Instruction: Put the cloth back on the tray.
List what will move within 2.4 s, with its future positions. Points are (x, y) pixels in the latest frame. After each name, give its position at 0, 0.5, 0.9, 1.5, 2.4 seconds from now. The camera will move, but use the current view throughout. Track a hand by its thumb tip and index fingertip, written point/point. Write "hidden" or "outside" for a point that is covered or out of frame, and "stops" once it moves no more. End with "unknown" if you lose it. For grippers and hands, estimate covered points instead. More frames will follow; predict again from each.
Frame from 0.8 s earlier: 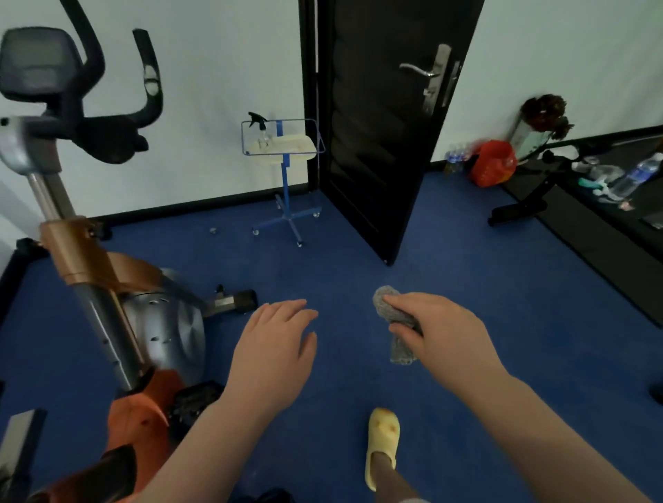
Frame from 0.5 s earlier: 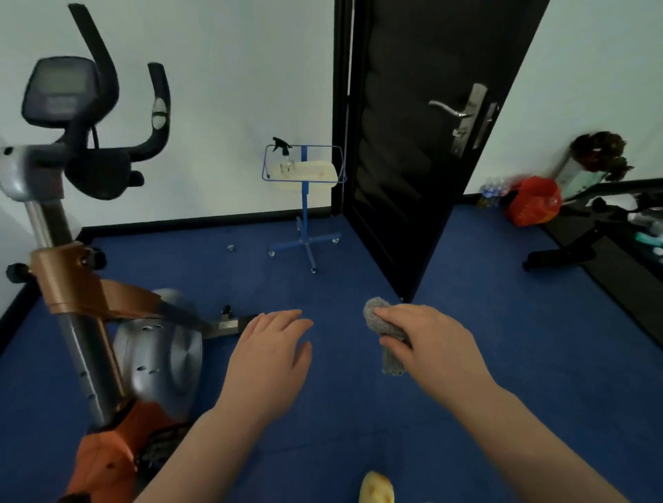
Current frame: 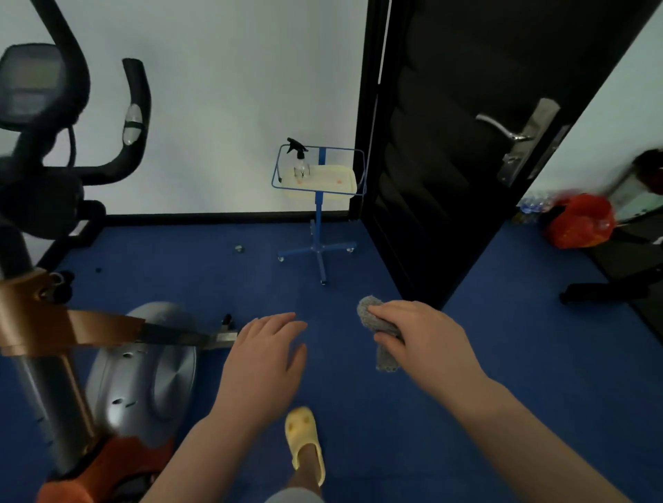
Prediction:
gray cloth: (381, 330) (348, 221) (361, 172) (347, 145) (322, 179)
left hand: (303, 344)/(305, 325) (296, 212)/(301, 203) (320, 180)/(320, 174) (315, 154)/(316, 154) (287, 158)/(289, 160)
right hand: (377, 332)/(366, 310) (345, 220)/(339, 210) (359, 170)/(353, 163) (345, 144)/(343, 144) (323, 182)/(322, 183)

